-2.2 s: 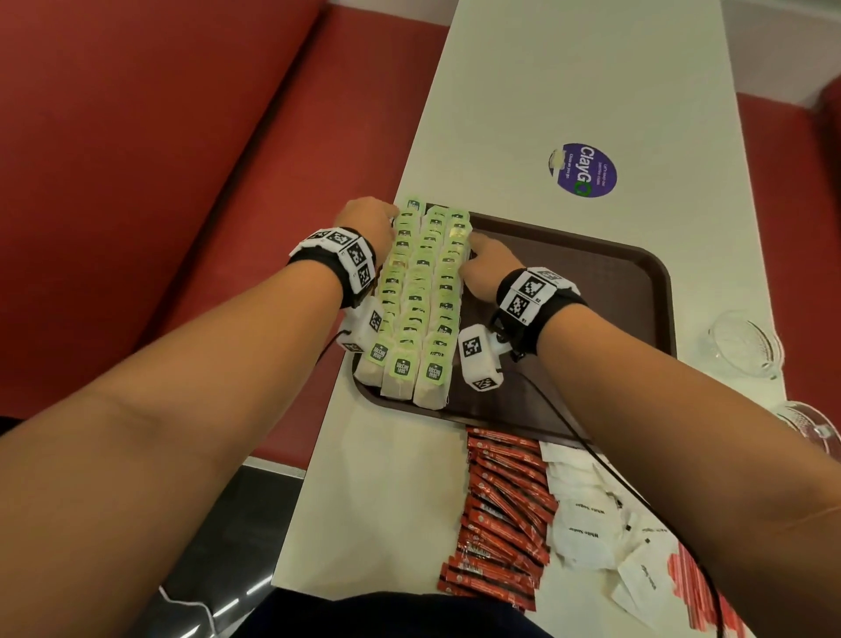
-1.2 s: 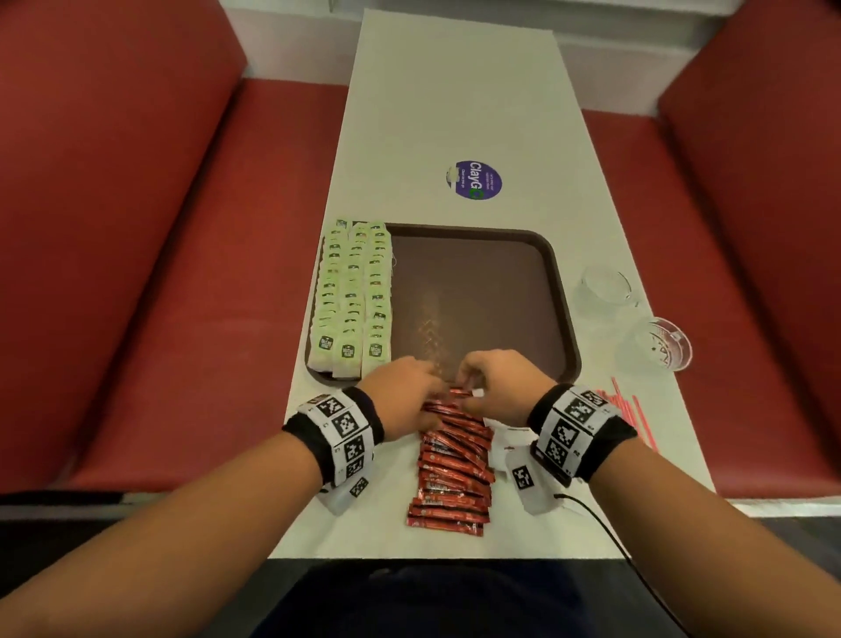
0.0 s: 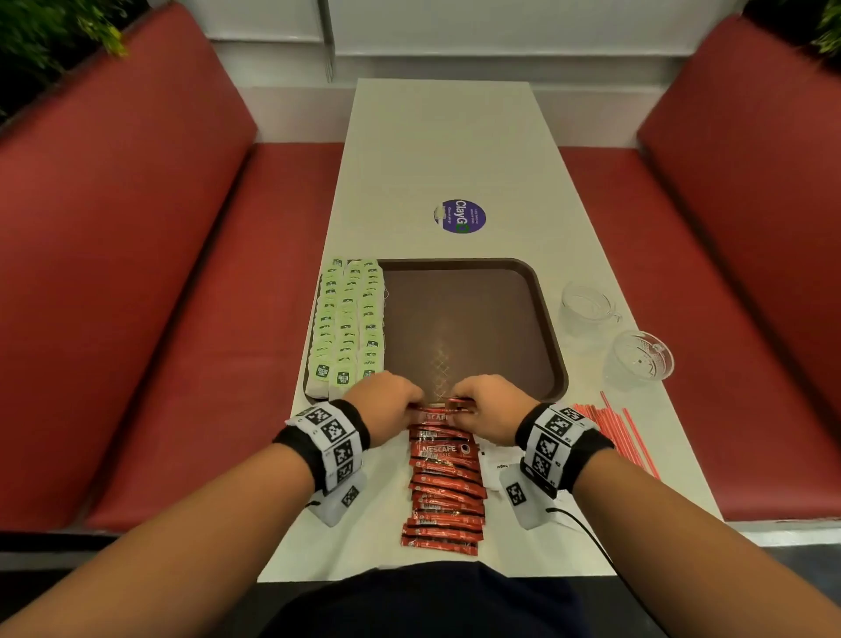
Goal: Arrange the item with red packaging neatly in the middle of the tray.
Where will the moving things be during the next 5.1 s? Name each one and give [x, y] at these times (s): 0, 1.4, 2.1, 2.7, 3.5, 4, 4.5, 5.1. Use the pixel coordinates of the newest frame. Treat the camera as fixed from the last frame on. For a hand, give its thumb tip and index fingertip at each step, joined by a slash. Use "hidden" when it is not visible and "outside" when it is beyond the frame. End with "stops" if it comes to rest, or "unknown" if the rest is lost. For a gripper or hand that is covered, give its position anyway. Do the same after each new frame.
red Nescafe sachet: [435, 416] [421, 291] [414, 273] [416, 266] stops
red Nescafe sachet: [453, 403] [458, 302] [453, 317] [438, 303] [418, 292] [425, 285] [412, 282] [412, 282]
left hand: [423, 413]/[421, 413] [410, 297]/[409, 291] [402, 275]/[401, 272] [426, 295]/[427, 293] [406, 294]/[409, 290] [422, 276]/[421, 278] [433, 426]/[435, 416] [420, 401]/[421, 405]
right hand: [447, 420]/[450, 418] [468, 305]/[472, 304] [459, 310]/[454, 308] [453, 311]/[461, 293] [462, 409]/[460, 403] [461, 407]/[459, 400] [451, 431]/[452, 413] [435, 411]/[434, 413]

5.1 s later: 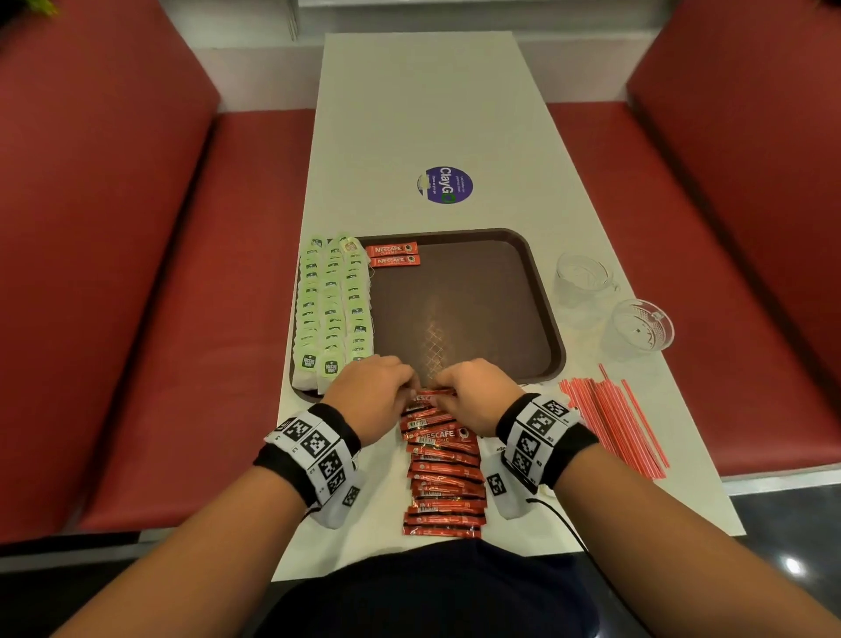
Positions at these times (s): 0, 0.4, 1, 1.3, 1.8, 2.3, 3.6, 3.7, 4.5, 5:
red Nescafe sachet: hidden hidden [423, 373] [419, 335] [409, 280] [409, 266] [400, 263] stops
red Nescafe sachet: [435, 392] [448, 372] [454, 361] [442, 329] [466, 315] [470, 315] [416, 295] [421, 295] [400, 273] [400, 273]
left hand: [413, 388]/[415, 392] [429, 431]/[424, 411] [412, 386]/[403, 383] [402, 332]/[407, 332] [397, 275]/[398, 273] [391, 273]/[391, 269] [404, 291]/[403, 286] [410, 302]/[410, 295] [412, 305]/[413, 307] [416, 409]/[410, 400]
right hand: [430, 397]/[429, 398] [463, 381]/[459, 375] [432, 371]/[448, 382] [435, 336]/[441, 342] [469, 328]/[471, 320] [473, 325]/[475, 322] [445, 378]/[451, 375] [441, 388]/[446, 389] [437, 415]/[438, 404] [442, 419]/[439, 414]

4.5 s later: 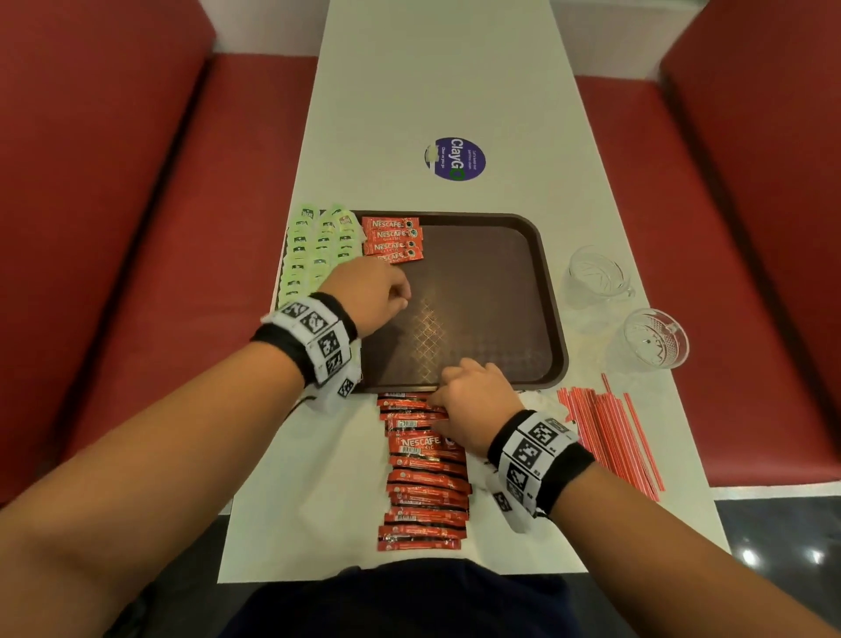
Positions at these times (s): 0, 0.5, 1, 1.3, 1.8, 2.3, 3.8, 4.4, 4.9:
red Nescafe sachet: hidden hidden hidden hidden [439, 392] [461, 371] [407, 265] [408, 261] [409, 255]
red Nescafe sachet: hidden hidden [434, 401] [458, 399] [474, 373] [482, 353] [483, 330] [486, 293] [453, 321]
left hand: [407, 297]/[408, 298] [402, 410]/[396, 398] [414, 447]/[406, 436] [414, 454]/[416, 438] [415, 406]/[411, 402] [455, 376]/[446, 369] [384, 266]/[384, 260] [478, 262]/[471, 269] [438, 327]/[438, 310]
right hand: [424, 418]/[426, 405] [429, 423]/[426, 416] [441, 422]/[452, 420] [473, 408]/[468, 403] [454, 389]/[473, 399] [463, 378]/[479, 374] [477, 337]/[475, 341] [493, 308]/[495, 306] [472, 310]/[466, 298]

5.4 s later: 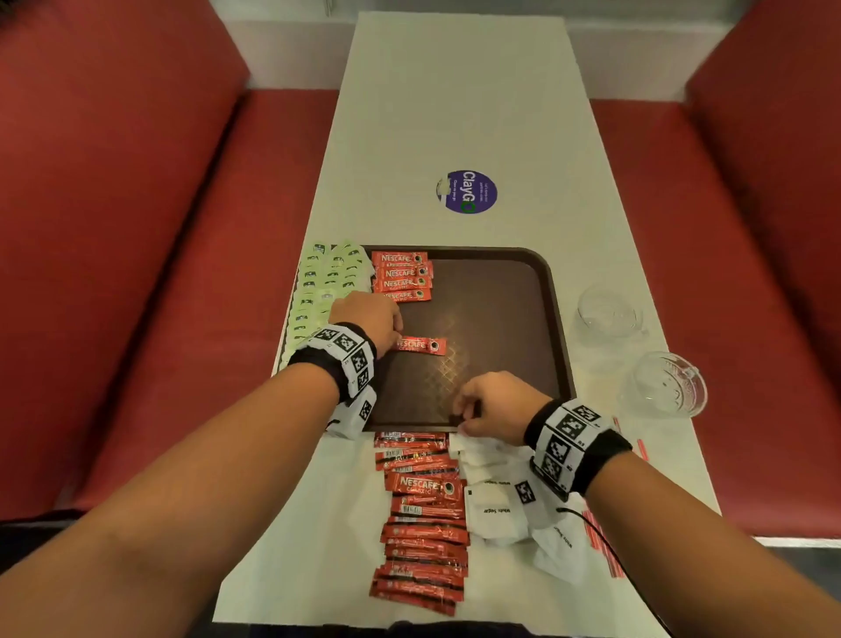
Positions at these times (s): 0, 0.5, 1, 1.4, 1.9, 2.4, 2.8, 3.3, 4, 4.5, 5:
red Nescafe sachet: [419, 345] [413, 316] [416, 299] [408, 303] stops
red Nescafe sachet: hidden hidden hidden hidden hidden hidden hidden [417, 465] [421, 345] [417, 325] [415, 310]
red Nescafe sachet: hidden hidden hidden hidden hidden hidden [446, 449] [448, 451] [472, 363] [459, 359] [464, 363]
left hand: [401, 335]/[399, 333] [391, 309]/[396, 310] [392, 293]/[396, 291] [418, 353]/[415, 352] [401, 488]/[404, 467] [405, 461]/[403, 455] [418, 540]/[423, 501] [416, 467]/[404, 461] [405, 342]/[410, 345] [400, 318]/[402, 312] [392, 311]/[401, 310]
right hand: [460, 426]/[455, 419] [464, 418]/[454, 426] [466, 420]/[455, 427] [447, 449]/[446, 436] [429, 485]/[428, 469] [422, 468]/[429, 462] [459, 453]/[464, 454] [427, 472]/[431, 456] [447, 364]/[451, 370] [469, 357]/[453, 361] [470, 366]/[455, 355]

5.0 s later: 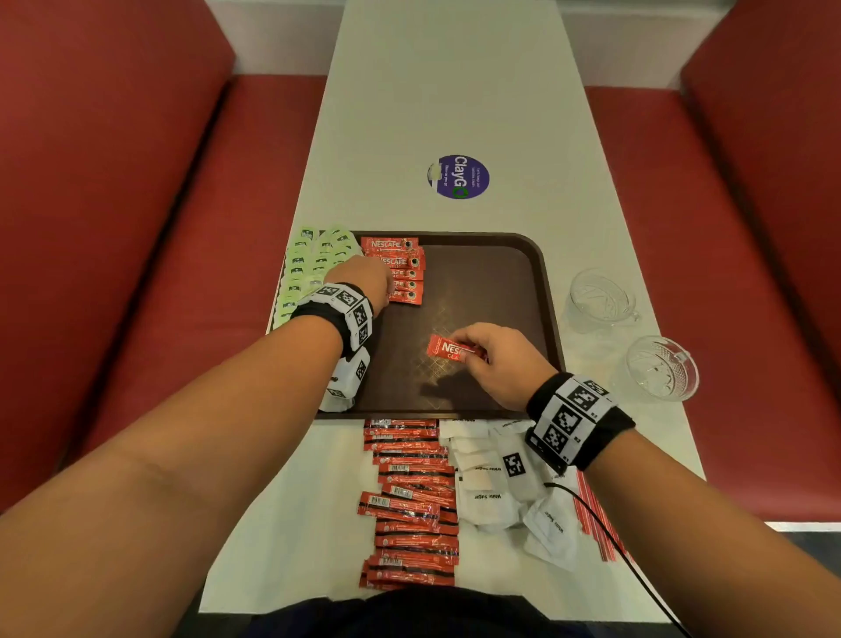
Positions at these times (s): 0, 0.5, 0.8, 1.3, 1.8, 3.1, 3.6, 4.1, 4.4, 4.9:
red Nescafe sachet: [453, 349] [451, 333] [408, 328] [416, 327] [408, 305] stops
red Nescafe sachet: hidden hidden hidden hidden hidden [385, 485] [402, 423] [400, 349] [400, 326] [414, 313]
red Nescafe sachet: hidden hidden hidden hidden hidden [459, 457] [446, 426] [460, 359] [472, 354] [480, 345]
left hand: [382, 299]/[391, 297] [438, 330]/[439, 327] [388, 322]/[385, 321] [399, 329]/[402, 322] [388, 304]/[392, 303] [364, 485]/[371, 478] [405, 435]/[394, 416] [386, 338]/[382, 339] [387, 324]/[386, 316] [402, 314]/[407, 309]
right hand: [460, 352]/[445, 342] [455, 340]/[457, 320] [440, 387]/[444, 365] [410, 492]/[425, 464] [413, 475]/[425, 469] [432, 440]/[441, 450] [418, 418]/[428, 425] [452, 362]/[458, 351] [462, 360]/[464, 350] [472, 357]/[469, 345]

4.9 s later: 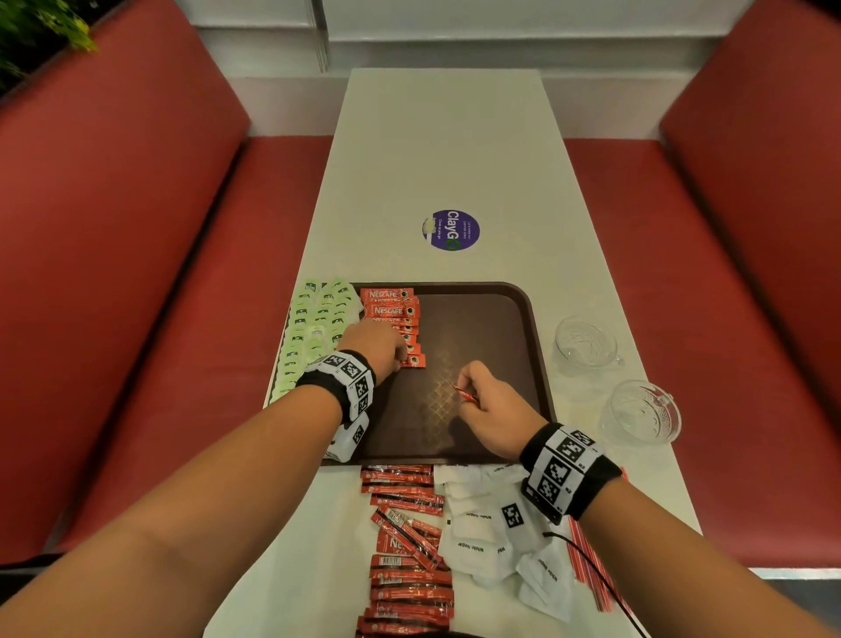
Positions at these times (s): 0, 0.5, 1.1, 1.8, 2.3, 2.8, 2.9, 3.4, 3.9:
red Nescafe sachet: [467, 395] [460, 381] [428, 374] [399, 371] [402, 379] [393, 385] stops
small bunch of red Nescafe sachets: [407, 537] [407, 537] [407, 537] [407, 537] [407, 537] [398, 520] [397, 519] [398, 508] [415, 441]
left hand: [398, 361]/[403, 356] [398, 355]/[398, 338] [412, 378]/[426, 373] [391, 361]/[389, 357] [394, 370]/[392, 362] [390, 376]/[387, 364] [391, 375]/[385, 369] [386, 352]/[391, 354] [394, 363]/[394, 354]
right hand: [462, 404]/[459, 393] [456, 391]/[460, 389] [439, 383]/[436, 376] [424, 448]/[425, 432] [411, 530]/[426, 512] [409, 536]/[423, 514] [410, 536]/[425, 518] [418, 520]/[418, 515] [420, 460]/[427, 460]

